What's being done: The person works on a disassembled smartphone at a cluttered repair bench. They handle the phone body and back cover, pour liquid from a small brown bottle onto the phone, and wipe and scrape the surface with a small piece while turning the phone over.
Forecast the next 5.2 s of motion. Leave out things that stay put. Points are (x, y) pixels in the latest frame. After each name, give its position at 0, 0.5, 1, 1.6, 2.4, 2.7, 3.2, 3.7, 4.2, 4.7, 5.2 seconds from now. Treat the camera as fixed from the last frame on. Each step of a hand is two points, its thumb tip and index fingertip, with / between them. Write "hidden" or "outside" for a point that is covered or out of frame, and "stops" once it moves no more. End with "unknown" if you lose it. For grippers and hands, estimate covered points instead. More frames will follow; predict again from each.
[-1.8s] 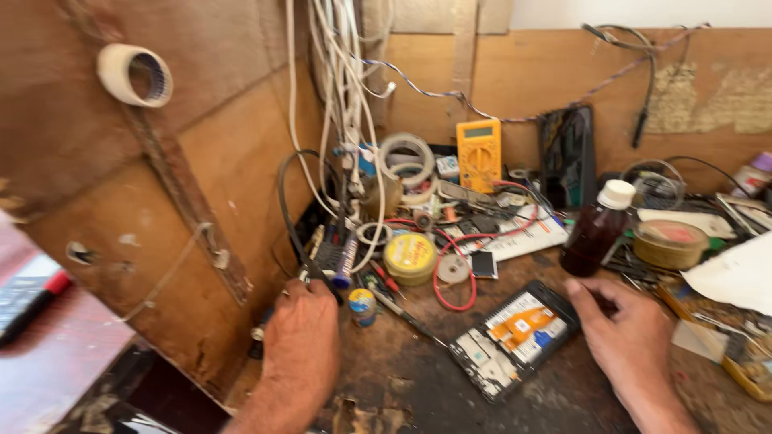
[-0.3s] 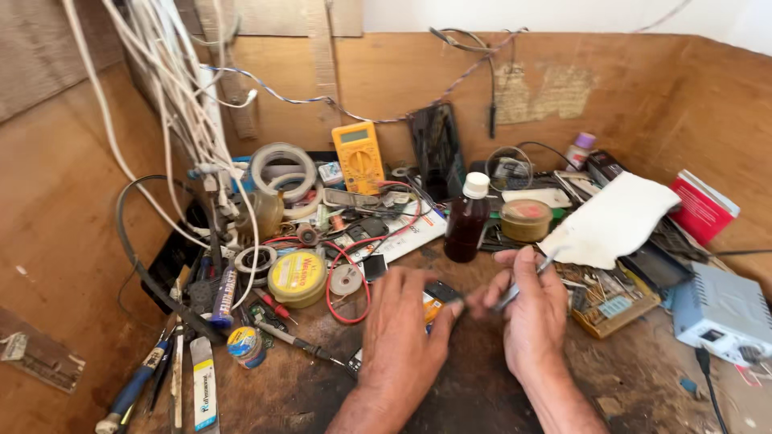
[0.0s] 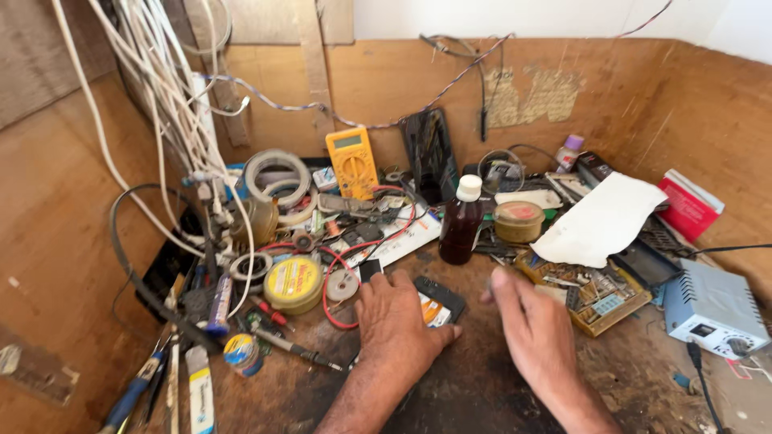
disassembled black smartphone: (420, 323) (424, 348) (418, 354) (420, 346) (415, 340) (419, 344) (422, 344) stops
metal tweezers: (507, 287) (494, 291) (494, 293) (481, 305) (478, 305) (481, 300) (458, 284) (454, 288) (451, 291) (447, 295) (482, 300)
small black plastic phone cover piece: (440, 295) (451, 304) (457, 300) (449, 286) (444, 280) (448, 283) (442, 282) (444, 282) (444, 281) (441, 279) (486, 266)
left hand: (454, 332)/(406, 283) (459, 344)/(408, 292) (462, 335)/(425, 297) (435, 305)/(437, 269) (430, 300)/(432, 266) (433, 301)/(434, 267) (438, 302)/(444, 279) (439, 304)/(446, 279) (439, 302)/(447, 279) (439, 302)/(449, 282) (439, 302)/(445, 277)
right hand: (500, 277)/(490, 297) (487, 293)/(499, 299) (497, 294)/(505, 308) (479, 309)/(483, 300) (471, 307)/(483, 305) (477, 304)/(485, 302) (461, 292)/(466, 287) (455, 292)/(462, 295) (453, 291)/(462, 294) (450, 298)/(458, 294) (489, 278)/(496, 277)

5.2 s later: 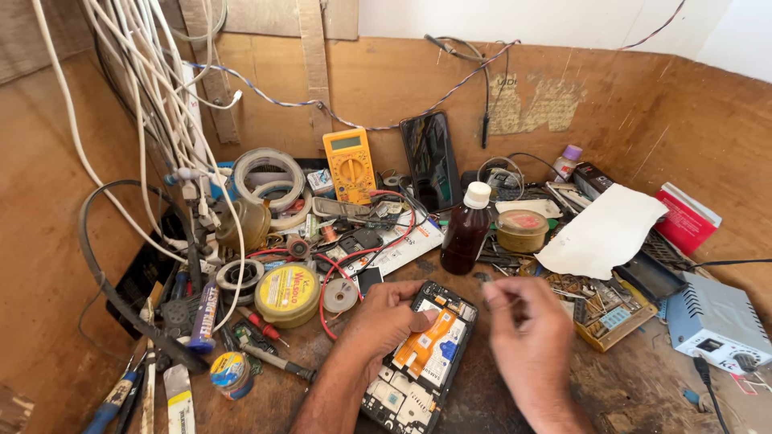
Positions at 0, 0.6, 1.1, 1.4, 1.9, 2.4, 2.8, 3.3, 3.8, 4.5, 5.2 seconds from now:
disassembled black smartphone: (420, 358) (418, 357) (420, 354) (422, 354) (424, 355) (420, 357) (423, 350) (423, 354) (422, 358) (421, 355) (437, 313)
metal tweezers: (481, 316) (519, 322) (521, 325) (521, 326) (521, 324) (558, 362) stops
left hand: (436, 317)/(441, 291) (433, 317)/(441, 288) (436, 316)/(441, 286) (439, 314)/(441, 285) (440, 316)/(443, 285) (439, 317)/(442, 288) (439, 309)/(442, 279) (439, 311)/(437, 282) (441, 312)/(435, 282) (434, 304)/(436, 279) (389, 268)/(403, 259)
right hand: (488, 293)/(494, 292) (501, 308)/(511, 301) (495, 297)/(496, 292) (494, 300)/(493, 297) (487, 299)/(485, 290) (466, 284)/(461, 285) (471, 282)/(463, 279) (460, 290)/(451, 289) (460, 288)/(453, 291) (473, 280)/(464, 283) (470, 319)/(459, 303)

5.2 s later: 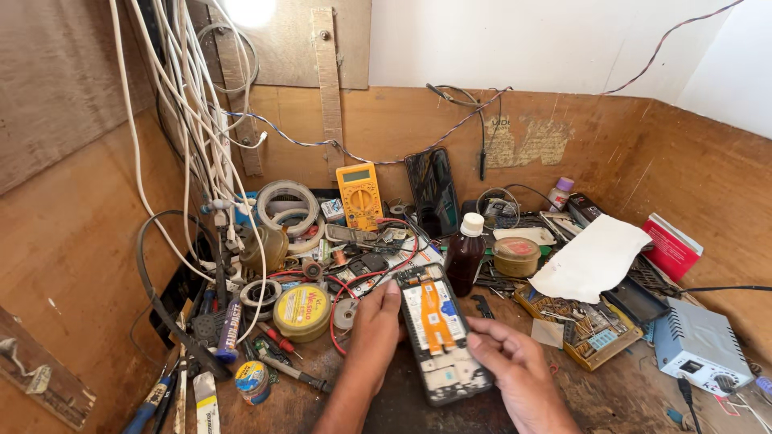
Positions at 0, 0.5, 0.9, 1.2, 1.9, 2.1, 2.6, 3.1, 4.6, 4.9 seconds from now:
disassembled black smartphone: (439, 334) (454, 338) (476, 334) (403, 286) (434, 322) (429, 318) (431, 314) (428, 318) (377, 333) (392, 333)
metal tweezers: (551, 382) (551, 382) (551, 382) (551, 382) (551, 382) (551, 382) hidden hidden (510, 322) (513, 326)
left hand: (394, 289)/(408, 281) (404, 337)/(444, 294) (422, 333)/(444, 298) (410, 289)/(409, 276) (419, 289)/(427, 291) (427, 294)/(418, 287) (405, 293)/(398, 275) (397, 293)/(396, 271) (384, 296)/(404, 295) (378, 281)/(407, 296)
right hand: (470, 340)/(461, 325) (486, 330)/(470, 320) (531, 302)/(482, 331) (522, 304)/(471, 322) (470, 335)/(469, 331) (471, 339)/(460, 320) (486, 324)/(466, 327) (483, 334)/(474, 319) (497, 323)/(505, 316) (500, 321)/(507, 316)

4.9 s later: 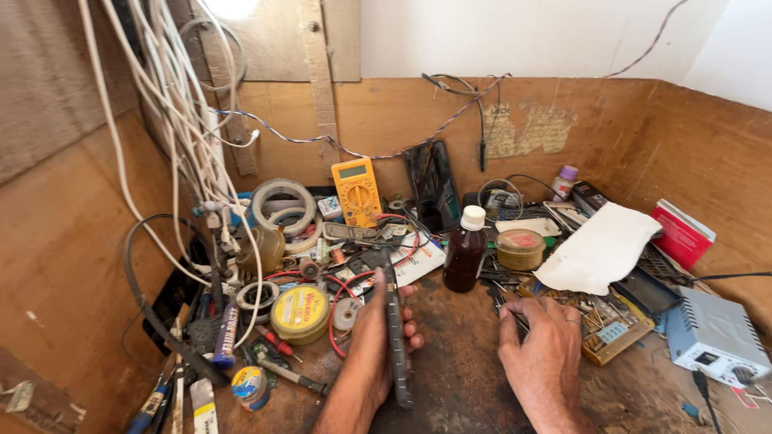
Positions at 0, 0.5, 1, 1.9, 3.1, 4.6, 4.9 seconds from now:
disassembled black smartphone: (396, 332) (433, 338) (433, 336) (435, 338) (446, 333) (445, 348) (445, 351)
left hand: (379, 279)/(410, 293) (403, 295)/(407, 289) (397, 288)/(408, 283) (401, 290)/(415, 283) (407, 284)/(418, 284) (407, 306)/(399, 285) (400, 306)/(398, 293)
right hand: (505, 316)/(512, 310) (493, 312)/(495, 305) (475, 328)/(463, 326) (470, 322)/(463, 330) (479, 321)/(471, 328) (474, 321)/(486, 331) (476, 321)/(483, 334)

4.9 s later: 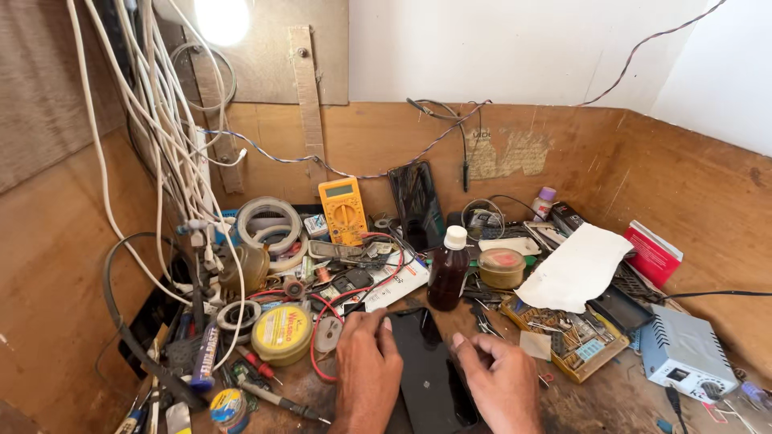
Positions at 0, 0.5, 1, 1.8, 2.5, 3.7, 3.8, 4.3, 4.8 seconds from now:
disassembled black smartphone: (427, 371) (439, 384) stops
small brown bottle: (448, 274) (448, 274) (448, 274) (483, 315) (487, 323) (486, 319) (480, 320) (495, 326) (486, 322)
white bottle cap: (456, 237) (456, 237) (456, 237) (486, 278) (505, 281) (492, 280) (488, 280) (501, 282) (497, 275)
left hand: (384, 326)/(382, 312) (386, 320)/(388, 305) (409, 300)/(401, 268) (505, 335)/(478, 286) (480, 299)/(499, 278) (467, 244)/(475, 247) (470, 236)/(491, 239) (512, 282)/(515, 281) (511, 290)/(506, 264)
right hand: (459, 340)/(466, 353) (463, 334)/(466, 349) (495, 317)/(476, 327) (461, 338)/(489, 301) (463, 325)/(488, 300) (461, 334)/(499, 298) (456, 331)/(490, 288) (462, 332)/(500, 286) (455, 333)/(496, 295)

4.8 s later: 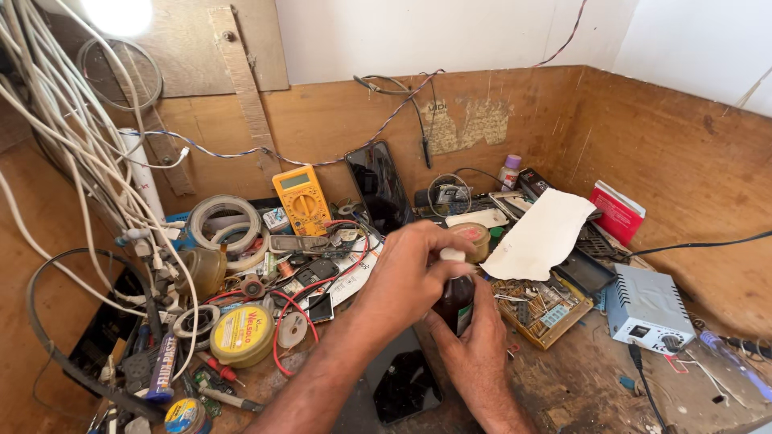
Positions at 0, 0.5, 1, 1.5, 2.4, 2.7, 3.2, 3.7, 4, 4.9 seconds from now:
disassembled black smartphone: (399, 377) (399, 377) (399, 377) (408, 355) (320, 302) (334, 304) (375, 305) (362, 305) (363, 298) (349, 295)
small brown bottle: (455, 300) (457, 298) (471, 293) (472, 293) (472, 295) (477, 295) (484, 291) (480, 284) (481, 276) (467, 280)
white bottle cap: (452, 254) (453, 249) (411, 282) stops
left hand: (472, 267)/(468, 241) (480, 260)/(451, 244) (418, 287)/(414, 275) (423, 333)/(351, 301) (289, 258)/(354, 252) (299, 258)/(354, 270) (371, 272)/(376, 265) (324, 267)/(377, 249) (320, 268)/(371, 245) (314, 272)/(362, 242)
right hand: (426, 313)/(464, 271) (425, 312)/(460, 275) (439, 296)/(484, 271) (439, 296)/(483, 273) (443, 299)/(493, 276) (446, 300)/(496, 276) (455, 296)/(496, 267) (464, 311)/(481, 245) (478, 304)/(474, 242) (482, 304)/(454, 245)

